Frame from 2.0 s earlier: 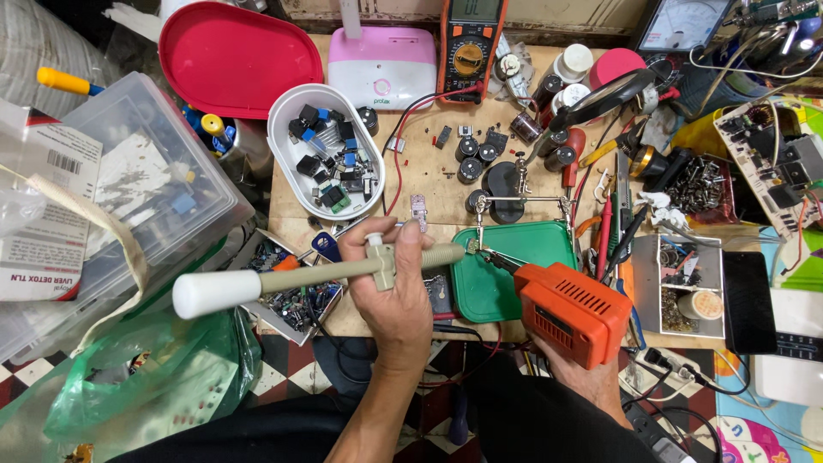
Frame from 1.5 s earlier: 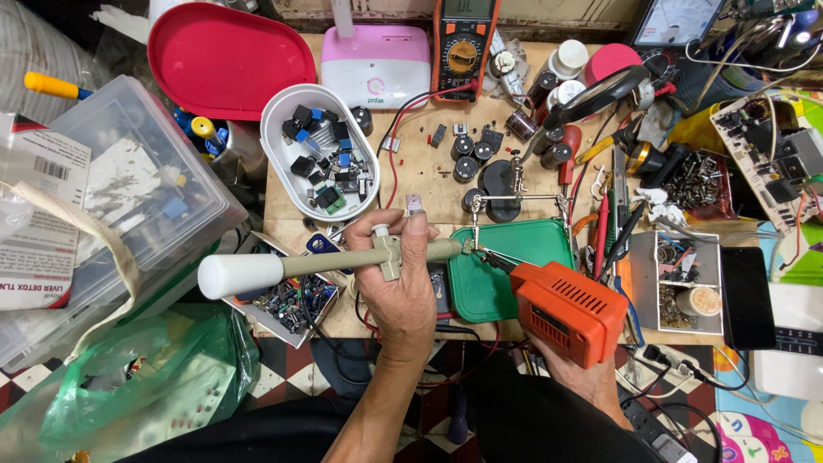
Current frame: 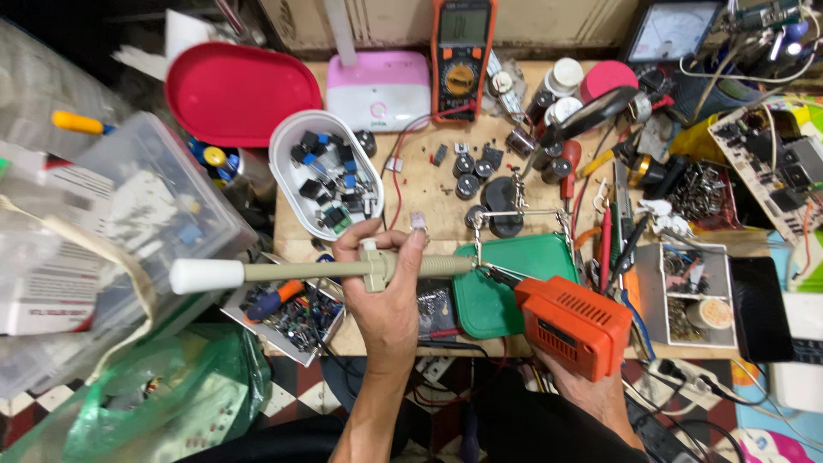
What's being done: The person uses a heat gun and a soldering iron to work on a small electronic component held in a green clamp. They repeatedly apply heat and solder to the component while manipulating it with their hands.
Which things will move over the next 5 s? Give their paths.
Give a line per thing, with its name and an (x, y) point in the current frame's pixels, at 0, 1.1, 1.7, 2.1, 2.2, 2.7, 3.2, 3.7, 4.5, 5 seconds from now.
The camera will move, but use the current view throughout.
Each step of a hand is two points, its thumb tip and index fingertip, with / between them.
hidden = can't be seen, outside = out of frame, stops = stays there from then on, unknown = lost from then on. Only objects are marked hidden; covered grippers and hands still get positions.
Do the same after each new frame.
beige desoldering pump with white cap: (341, 270) (321, 262) (323, 265) (327, 264) (327, 264) (315, 264) (329, 255) (335, 251) (354, 235) (286, 284)
orange soldering gun: (572, 324) (572, 322) (575, 327) (574, 325) (574, 325) (575, 323) (575, 323) (575, 321) (577, 320) (659, 367)
left hand: (417, 235)/(382, 226) (388, 230)/(368, 231) (390, 233)/(367, 231) (394, 235)/(373, 233) (394, 236)/(373, 233) (387, 230)/(363, 228) (403, 228)/(379, 225) (409, 228)/(385, 223) (431, 212)/(401, 218) (348, 235)/(325, 249)
right hand: (534, 341)/(558, 291) (532, 340)/(550, 297) (532, 338)/(550, 295) (530, 338)/(545, 299) (531, 338)/(545, 300) (535, 340)/(553, 298) (534, 339)/(551, 298) (534, 336)/(548, 298) (535, 333)/(549, 292) (597, 372)/(630, 334)

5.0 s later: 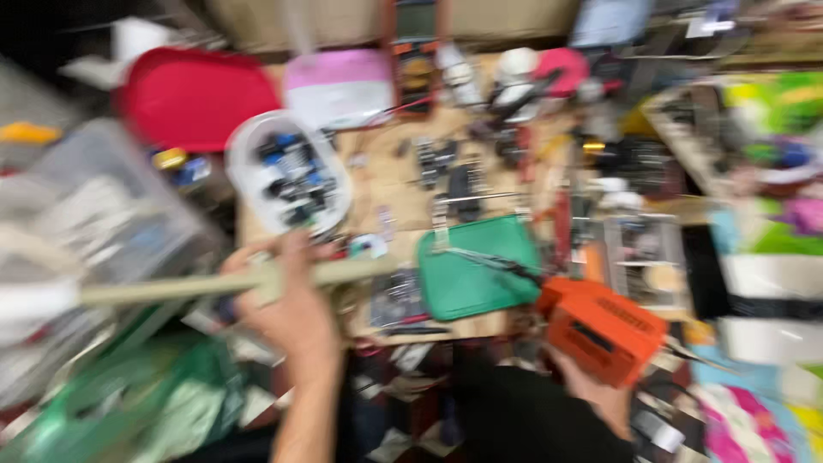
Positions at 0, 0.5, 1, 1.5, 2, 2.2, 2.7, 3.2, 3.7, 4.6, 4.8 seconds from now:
beige desoldering pump with white cap: (231, 284) (258, 310) (282, 319) (483, 370) (448, 354) (519, 298) (523, 289) (512, 286) (498, 271) (456, 233) (457, 233)
orange soldering gun: (602, 329) (651, 268) (639, 249) (646, 248) stops
left hand: (292, 231)/(269, 247) (300, 282)/(286, 288) (331, 312)/(306, 295) (468, 383)/(488, 367) (445, 376)/(467, 334) (417, 311)/(398, 270) (433, 267)/(426, 235) (434, 264)/(429, 243) (425, 252)/(427, 244) (422, 251)/(427, 250) (428, 247)/(428, 251)
right hand: (546, 341)/(573, 302) (632, 275)/(620, 288) (637, 267)/(633, 290) outside (498, 385)/(492, 364) (530, 352)/(521, 337) (509, 321)/(517, 354) (500, 322)/(511, 360) (481, 305)/(492, 334) (446, 264)/(439, 277) (445, 265)/(437, 261)

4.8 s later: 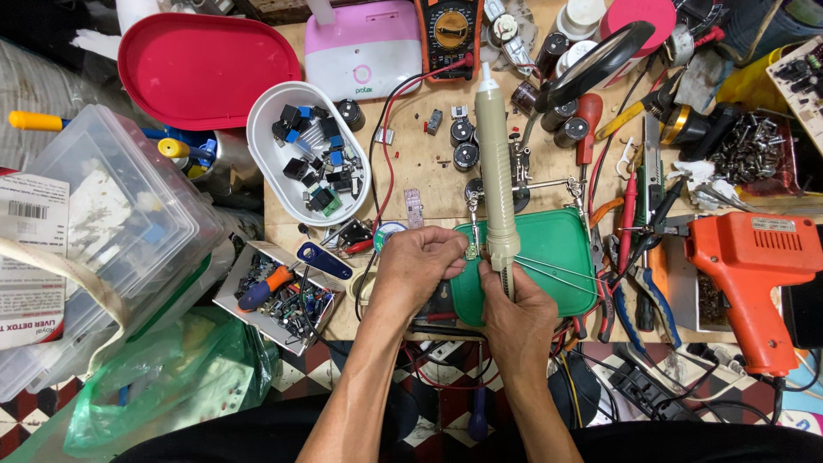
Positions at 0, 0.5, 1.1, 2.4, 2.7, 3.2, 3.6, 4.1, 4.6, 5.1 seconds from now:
left hand: (467, 239)/(467, 242) (459, 245)/(466, 242) (458, 246)/(461, 250) (459, 253)/(462, 239) (460, 248)/(464, 245) (453, 256)/(453, 262) (453, 246)/(452, 247) (462, 255)/(466, 242) (461, 259)/(465, 243) (462, 263)/(462, 244)

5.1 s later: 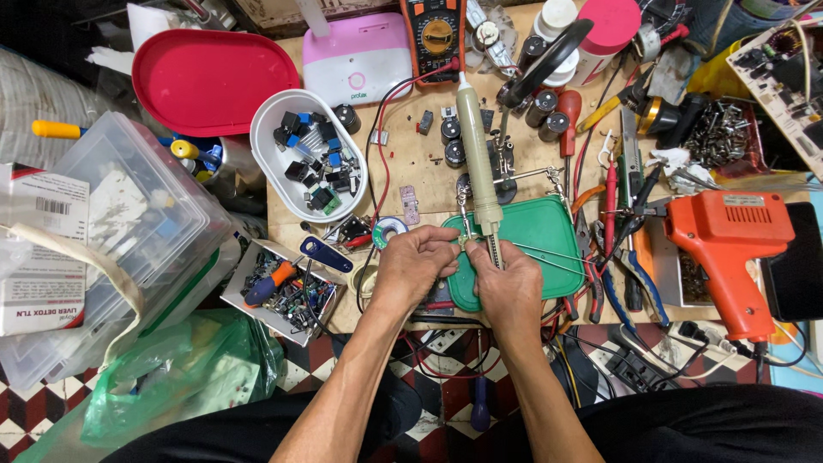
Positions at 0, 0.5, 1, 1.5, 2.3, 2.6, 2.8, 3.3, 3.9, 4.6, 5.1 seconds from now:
beige desoldering pump with white cap: (486, 206) (486, 205) (483, 206) (482, 208) (480, 208) (483, 209) (483, 209) (484, 209) (487, 208) (541, 344) outside
left hand: (457, 253)/(457, 235) (455, 253)/(458, 236) (457, 254)/(456, 236) (464, 248)/(455, 237) (460, 251)/(456, 237) (458, 258)/(459, 241) (458, 259)/(457, 240) (459, 257)/(459, 239) (459, 256)/(457, 232) (436, 311)/(474, 266) (409, 459)/(400, 412)
right hand: (468, 246)/(468, 260) (472, 249)/(467, 258) (473, 252)/(468, 257) (472, 252)/(466, 254) (472, 252)/(467, 251) (473, 251)/(468, 250) (473, 251)/(469, 250) (473, 250)/(468, 250) (480, 259)/(470, 252) (540, 412)/(529, 427) outside

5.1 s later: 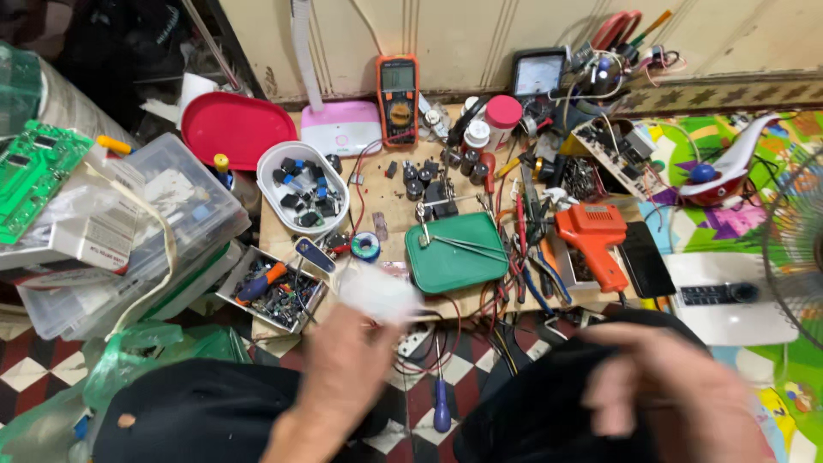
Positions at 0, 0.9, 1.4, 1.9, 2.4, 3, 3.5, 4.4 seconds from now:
beige desoldering pump with white cap: (366, 315) (277, 114) (291, 105) (275, 83) (216, 68) (229, 235) (261, 274) (331, 254)
orange soldering gun: (592, 234) (592, 234) (592, 234) (592, 234) (592, 234) (592, 234) (595, 223) (641, 288)
left hand: (404, 303)/(398, 269) (315, 115)/(308, 99) (313, 106)/(301, 98) (294, 75)/(277, 75) (247, 58)/(227, 45) (238, 229)/(243, 222) (292, 259)/(298, 260) (376, 253)/(363, 247)
right hand: (648, 341)/(590, 335) (317, 414)/(324, 413) (342, 382)/(344, 386) unknown

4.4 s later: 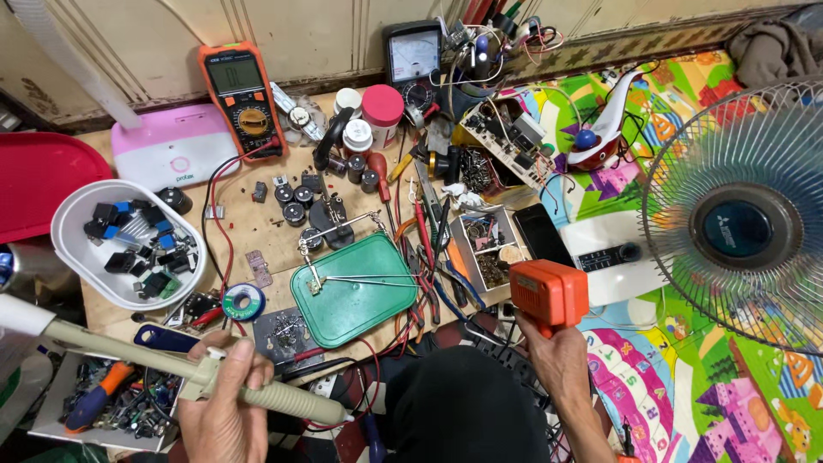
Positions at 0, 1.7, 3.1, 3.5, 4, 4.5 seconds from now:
beige desoldering pump with white cap: (180, 369) (309, 359) (290, 419) (42, 378) (72, 303) (219, 307)
orange soldering gun: (549, 293) hidden (391, 289) (516, 291) (410, 337) (397, 329)
left hand: (247, 346)/(229, 339) (331, 382)/(310, 370) (364, 404)/(344, 370) (126, 387)/(97, 351) (122, 276)/(140, 264) (253, 290)/(258, 289)

